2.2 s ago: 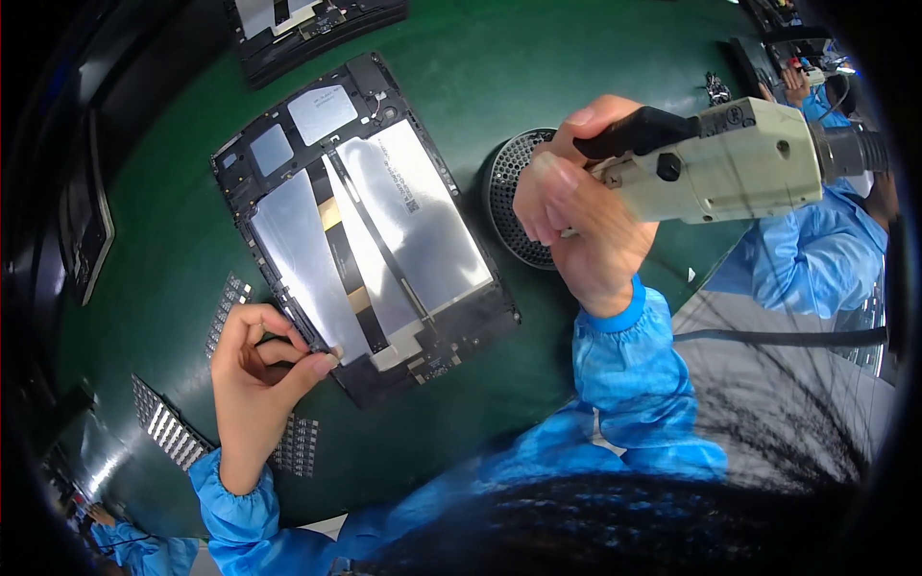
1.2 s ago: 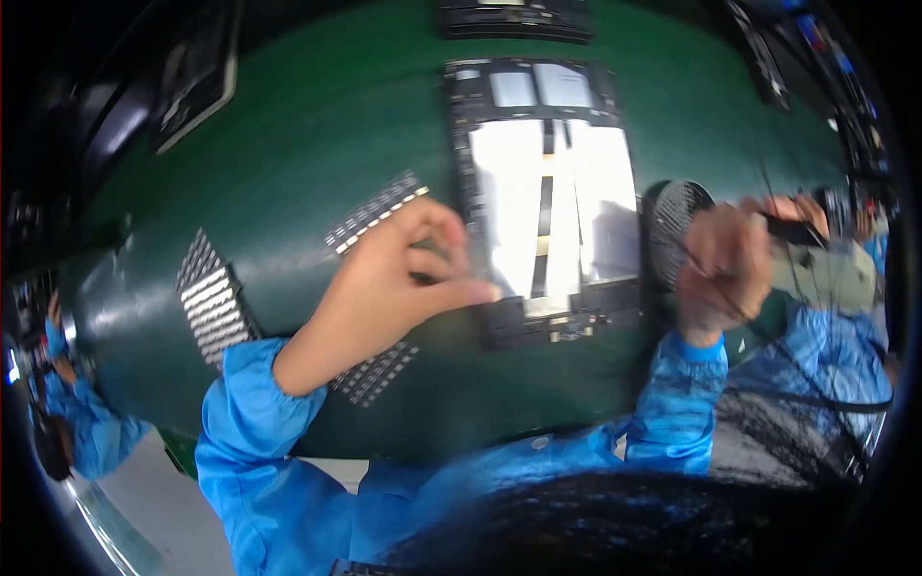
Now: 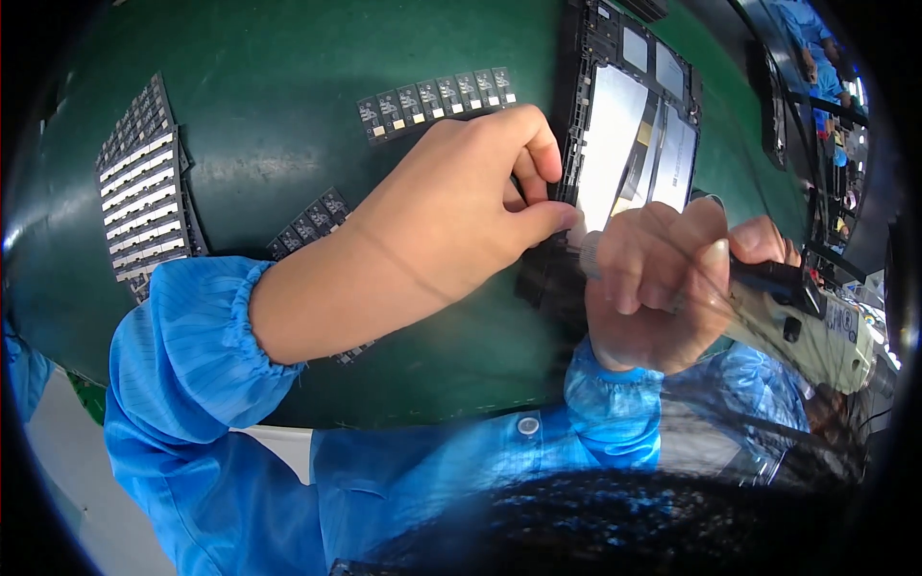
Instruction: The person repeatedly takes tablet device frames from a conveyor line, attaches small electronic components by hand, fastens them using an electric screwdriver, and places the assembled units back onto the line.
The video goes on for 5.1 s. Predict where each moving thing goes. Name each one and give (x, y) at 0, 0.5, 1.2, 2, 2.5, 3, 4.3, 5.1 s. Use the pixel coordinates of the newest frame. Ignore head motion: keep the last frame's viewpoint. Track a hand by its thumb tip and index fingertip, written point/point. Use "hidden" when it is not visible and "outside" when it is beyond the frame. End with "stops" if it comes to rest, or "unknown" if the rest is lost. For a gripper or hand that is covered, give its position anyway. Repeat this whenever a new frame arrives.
cream electric screwdriver: (800, 324) (725, 306) (828, 349) (828, 335) (827, 348) (809, 348) (796, 347) (800, 393)
black and silver tablet frame: (631, 144) (631, 144) (678, 180) (764, 39) stops
black and silver tablet frame: outside outside outside outside outside (655, 190) (729, 200) (729, 200)
round perforated screw tray: (706, 206) (706, 206) (706, 206) (706, 206) (706, 206) (706, 206) (706, 206) (738, 269)
left hand: (558, 216)/(539, 185) (540, 217)/(537, 173) (594, 304)/(572, 177) outside outside (573, 316)/(528, 215) (454, 126)/(446, 82) (716, 305)/(786, 252)
right hand: (698, 255)/(747, 231) (585, 251)/(642, 236) (824, 310)/(830, 295) (820, 313)/(829, 280) (810, 310)/(817, 294) (783, 310)/(797, 297) (766, 315)/(777, 302) (799, 353)/(810, 340)

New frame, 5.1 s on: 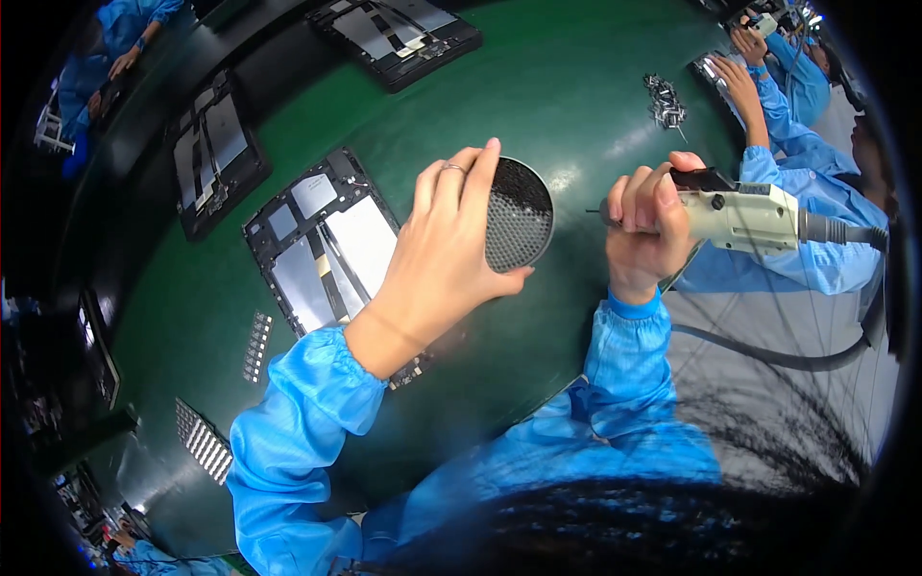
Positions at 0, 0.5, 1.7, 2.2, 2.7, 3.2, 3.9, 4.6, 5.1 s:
cream electric screwdriver: (735, 217) (725, 215) (735, 268) (744, 280) (744, 285) (678, 257) (614, 222) (459, 386) (392, 443)
round perforated screw tray: (504, 213) (495, 204) (500, 214) (504, 219) (509, 225) (498, 231) (452, 211) stops
left hand: (514, 268)/(498, 147) (504, 250)/(470, 130) (513, 262)/(468, 144) unknown
right hand: (668, 185)/(673, 146) (661, 182)/(665, 147) (667, 225)/(676, 178) (671, 231)/(683, 187) (674, 236)/(686, 192) (572, 247)/(578, 195) (499, 214)/(509, 175) (397, 351)/(350, 277) (359, 393)/(307, 333)

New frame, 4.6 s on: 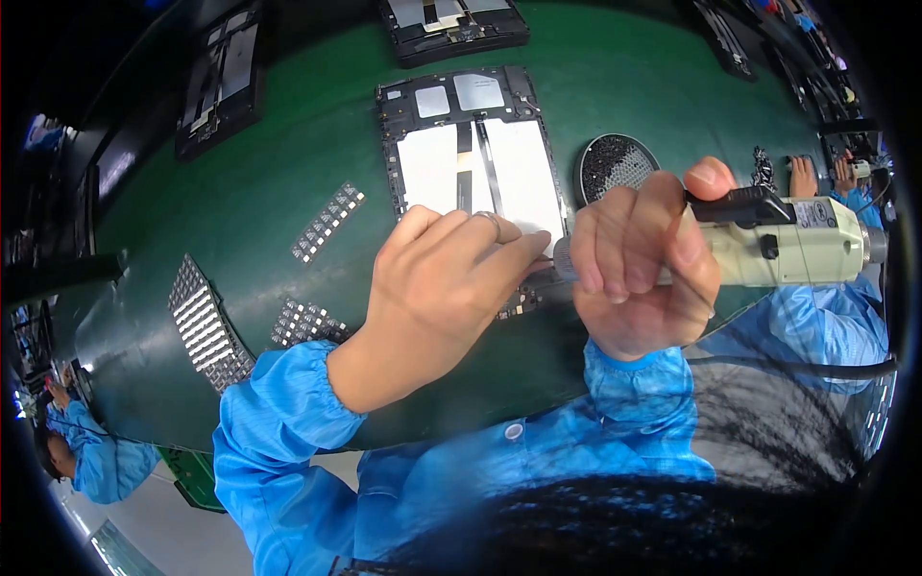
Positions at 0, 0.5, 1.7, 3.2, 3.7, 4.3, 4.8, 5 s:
cream electric screwdriver: (771, 243) (765, 260) (773, 236) (761, 233) (753, 226) (744, 218) (717, 211) (653, 182)
short strip of small circuit components: (327, 222) (327, 222) (338, 231) (294, 237) stops
left hand: (521, 274)/(530, 243) (507, 285)/(507, 264) (325, 259)/(291, 239) (379, 259)/(386, 242) (424, 257)/(421, 235) (419, 266)/(421, 250) (410, 268)/(414, 253) (410, 271)/(403, 250)
right hand: (692, 228)/(698, 153) (679, 246)/(682, 169) (688, 238)/(683, 181) (696, 253)/(690, 183) (692, 204)/(666, 212) (670, 227)/(667, 168) (648, 221)/(638, 155) (559, 191)/(551, 128)

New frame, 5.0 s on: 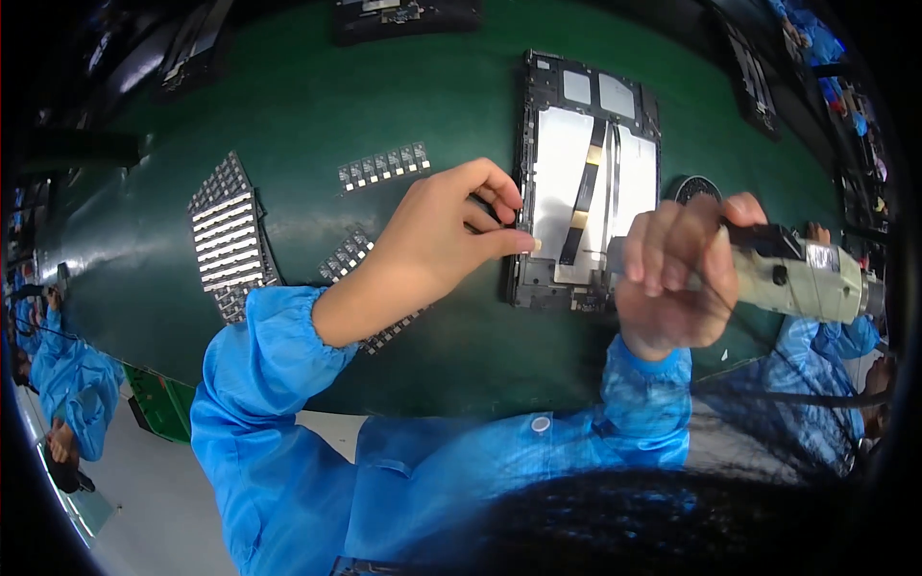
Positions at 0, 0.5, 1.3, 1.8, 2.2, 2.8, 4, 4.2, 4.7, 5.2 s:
cream electric screwdriver: (792, 279) (765, 234) (724, 206) (711, 202) (705, 218) (812, 285) (783, 246) (813, 284) (723, 258) (708, 256)
left hand: (511, 241)/(509, 217) (524, 248)/(516, 217) (523, 245)/(507, 213) (523, 246)/(509, 216) (533, 248)/(514, 217) (514, 242)/(502, 206) (505, 242)/(494, 209) (526, 234)/(507, 213) stops
right hand: (725, 247)/(733, 189) (689, 202)/(699, 148) (604, 180)/(615, 143) (582, 177)/(605, 148) (542, 187)/(577, 158) (769, 241)/(786, 223) (724, 208)/(737, 194) (766, 237)/(786, 210) (594, 211)/(629, 180) (582, 222)/(620, 194)

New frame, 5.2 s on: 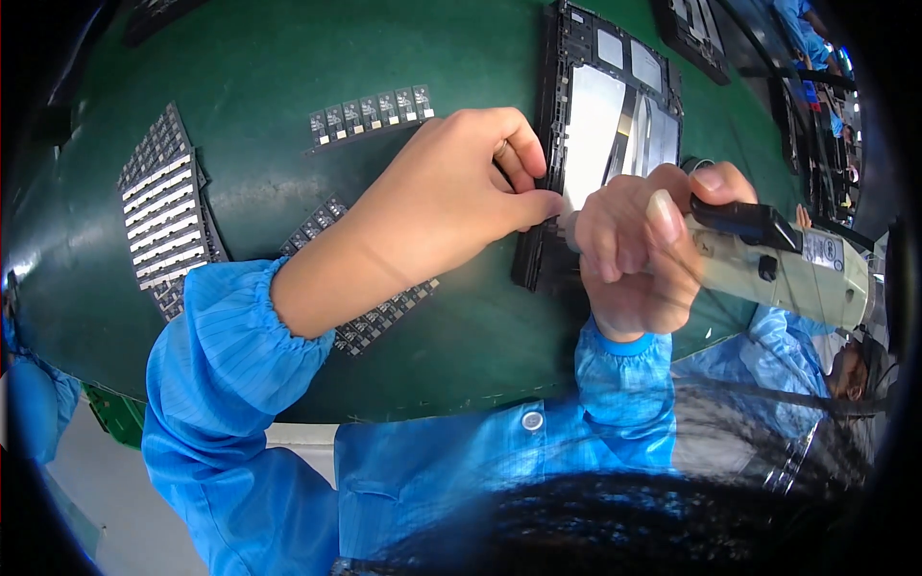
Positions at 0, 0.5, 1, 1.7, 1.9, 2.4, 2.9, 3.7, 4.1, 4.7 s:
cream electric screwdriver: (778, 266) (752, 270) (777, 268) (806, 278) (809, 296) (807, 280) (809, 288) (811, 302) (793, 286) (791, 282)
black and silver tablet frame: (612, 144) (612, 144) (617, 148) outside outside stops
black and silver tablet frame: (166, 14) (166, 14) (166, 14) (166, 14) (166, 14) hidden (81, 215) (98, 212) stops
black and silver tablet frame: (694, 32) (694, 32) (694, 32) (694, 32) (694, 32) (694, 32) (694, 32) (694, 32) outside (612, 150)
left hand: (550, 209)/(530, 178) (544, 204)/(530, 176) (539, 283)/(555, 172) outside unknown
right hand: (651, 207)/(678, 176) (605, 192)/(651, 178) (710, 213)/(725, 187) (780, 230)/(789, 219) (785, 242)/(796, 234) (788, 235)/(796, 221) (774, 237)/(781, 215) (787, 261)/(796, 246) (763, 245)/(775, 233) (748, 242)/(763, 231)

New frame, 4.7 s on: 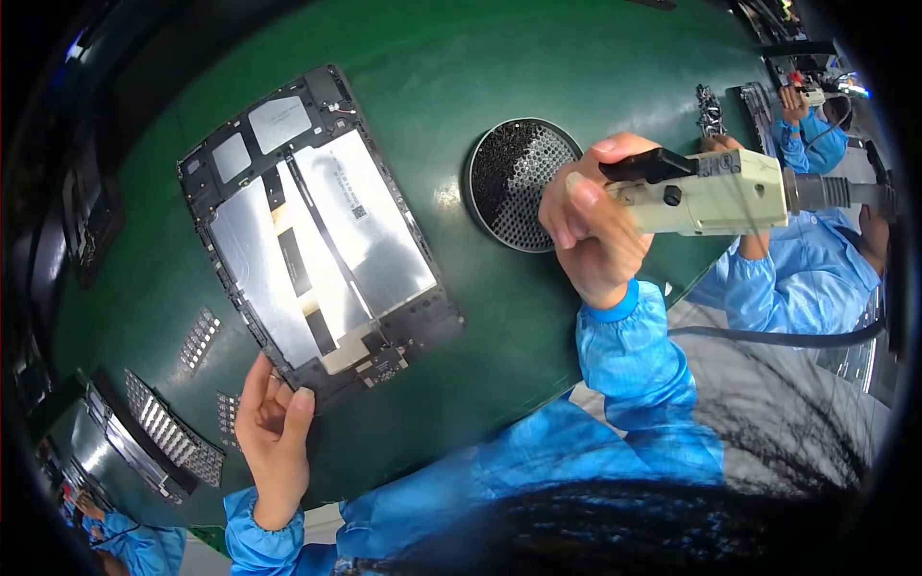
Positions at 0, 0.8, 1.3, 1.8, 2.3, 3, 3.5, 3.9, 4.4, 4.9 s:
cream electric screwdriver: (706, 194) (741, 222) (741, 347) (575, 506) (488, 523) (340, 504) (292, 454) (304, 443) (328, 425) (312, 406)
short strip of small circuit components: (199, 338) (211, 341) (217, 328) (204, 343) stops
left hand: (303, 393)/(272, 347) (224, 348)/(197, 328) (231, 321)/(221, 318) (301, 356)/(305, 332) (294, 352)/(297, 333) (305, 353)/(285, 331) stops
right hand: (578, 184)/(602, 142) (648, 189)/(654, 132) (593, 293)/(614, 204) (385, 402)/(358, 327) (323, 406)/(305, 316) (246, 386)/(198, 328) (243, 351)/(216, 325) (258, 350)/(227, 327) (258, 356)/(248, 323) (249, 341)/(235, 322)

